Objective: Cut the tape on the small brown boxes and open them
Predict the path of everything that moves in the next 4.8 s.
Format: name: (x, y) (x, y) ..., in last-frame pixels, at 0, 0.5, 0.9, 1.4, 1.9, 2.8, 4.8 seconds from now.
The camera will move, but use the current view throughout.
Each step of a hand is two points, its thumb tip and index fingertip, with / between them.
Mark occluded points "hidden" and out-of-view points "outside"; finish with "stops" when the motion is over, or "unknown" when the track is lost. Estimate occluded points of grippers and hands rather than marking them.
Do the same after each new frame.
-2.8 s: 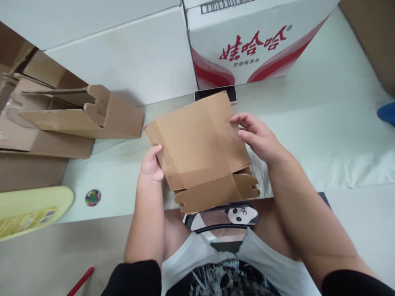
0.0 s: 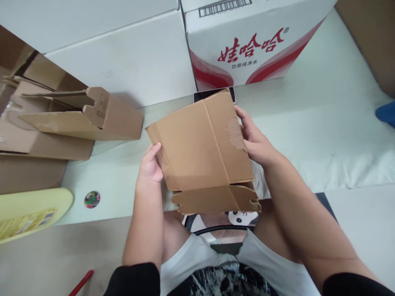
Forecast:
flattened brown cardboard box: (202, 153) (197, 147) (197, 145) (189, 137) (176, 123) (244, 73) (316, 35)
left hand: (162, 142)/(164, 140) (155, 141)/(157, 139) (154, 141)/(157, 138) (144, 141)/(147, 137) (131, 141)/(133, 136) (118, 146)/(127, 149) (153, 139)/(157, 146)
right hand: (226, 142)/(224, 106) (226, 137)/(216, 126) (226, 134)/(215, 133) (226, 130)/(217, 134) (241, 131)/(224, 117) (266, 109)/(260, 111) (306, 82)/(310, 88)

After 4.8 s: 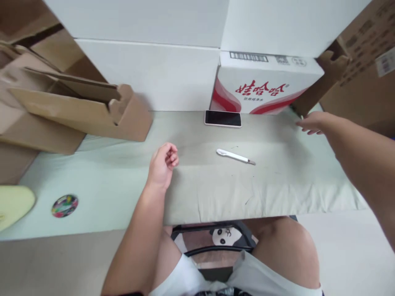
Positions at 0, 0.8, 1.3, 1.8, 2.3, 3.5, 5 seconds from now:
small brown taped cardboard box: (90, 109) (84, 114) (186, 165) (216, 175) (230, 167) (235, 161) (214, 139)
left hand: (172, 144)/(173, 152) (87, 159)/(89, 173) (83, 164)/(99, 161) (149, 163)/(163, 159) (184, 157)/(200, 158) (186, 213)/(201, 147) (171, 146)/(178, 147)
right hand: (297, 123)/(299, 127) (109, 119)/(114, 109) (217, 179)/(221, 179) (250, 184)/(240, 181) (243, 199)/(236, 162) (307, 167)/(259, 153) (260, 157)/(264, 128)

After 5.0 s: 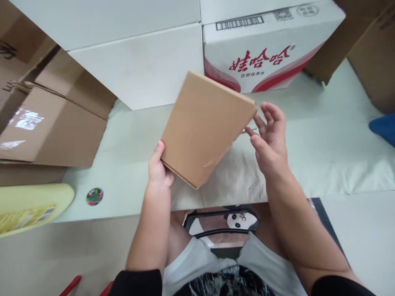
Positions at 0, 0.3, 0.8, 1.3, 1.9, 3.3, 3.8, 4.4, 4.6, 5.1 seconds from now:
small brown taped cardboard box: (207, 127) (222, 114) (189, 103) (198, 127) (193, 138) (228, 146) (225, 145) (224, 145) (222, 145) (220, 148)
white utility knife: hidden hidden (233, 132) (233, 132) (233, 132) (302, 127) (281, 146) (266, 150) (261, 154) (278, 164)
left hand: (161, 140)/(172, 139) (189, 146)/(197, 149) (171, 142)/(168, 131) (184, 171)/(181, 141) (176, 158)/(176, 154) (217, 169)/(221, 161) (213, 168)/(218, 162) (214, 169)/(218, 161) (213, 169)/(216, 162) (210, 168)/(214, 165)
right hand: (249, 139)/(257, 107) (243, 140)/(241, 116) (236, 140)/(233, 121) (225, 138)/(218, 122) (241, 157)/(239, 145) (278, 105)/(248, 119) (243, 131)/(246, 128) (237, 141)/(238, 141) (234, 143)/(237, 145) (242, 152)/(249, 158)

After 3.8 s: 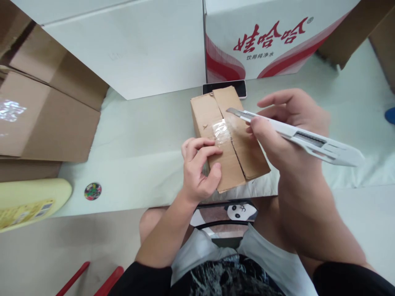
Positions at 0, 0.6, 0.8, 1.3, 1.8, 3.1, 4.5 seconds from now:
small brown taped cardboard box: (229, 136) (228, 137) (225, 137) (223, 140) (226, 142) (204, 133) (204, 134)
white utility knife: (295, 136) (276, 142) (270, 146) (291, 157) (301, 160) (240, 134) (227, 123)
left hand: (216, 162)/(220, 155) (217, 162)/(220, 154) (215, 163)/(219, 156) (212, 162)/(216, 159) (214, 164)/(218, 161) (189, 149)/(182, 147) (198, 151)/(206, 139)
right hand: (251, 120)/(254, 116) (243, 131)/(244, 131) (240, 134)/(243, 136) (249, 144)/(258, 151) (253, 147)/(265, 155) (242, 140)/(231, 130) (223, 157)/(221, 111)

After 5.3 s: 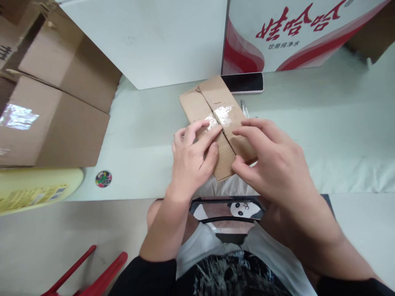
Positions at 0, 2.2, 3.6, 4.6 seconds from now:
small brown taped cardboard box: (216, 123) (206, 115) (201, 106) (206, 110)
white utility knife: (245, 110) hidden (276, 124) (278, 125)
left hand: (216, 142)/(221, 129) (146, 118)/(160, 121) (156, 123)/(155, 120) (165, 121)/(161, 118)
right hand: (241, 155)/(229, 136) (256, 118)/(257, 123) (246, 125)/(229, 119) (250, 122)/(241, 118)

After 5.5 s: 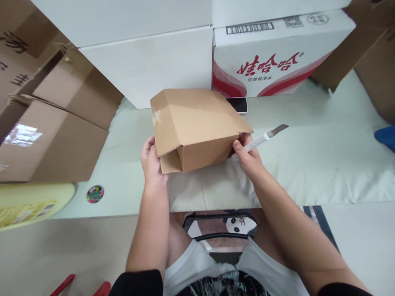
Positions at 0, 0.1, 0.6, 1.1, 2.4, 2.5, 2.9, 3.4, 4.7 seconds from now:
small brown taped cardboard box: (197, 129) (197, 129) (198, 130) (198, 130) (199, 129) (199, 129) (199, 129) (199, 129) (207, 116)
white utility knife: (260, 141) (260, 140) (260, 140) (258, 140) (257, 138) (257, 138) (257, 138) (257, 137) (258, 132)
left hand: (162, 139)/(159, 136) (162, 138)/(158, 136) (162, 139)/(159, 138) (162, 138)/(159, 137) (163, 139)/(156, 139) (163, 139)/(156, 139) (163, 138)/(157, 139) (162, 138)/(157, 139) (203, 162)/(191, 147)
right hand: (234, 139)/(231, 137) (234, 139)/(231, 137) (234, 140)/(230, 137) (233, 140)/(228, 136) (234, 136)/(234, 120) (234, 136)/(234, 120) (234, 136)/(234, 120) (235, 137)/(232, 122) (228, 144)/(247, 132)

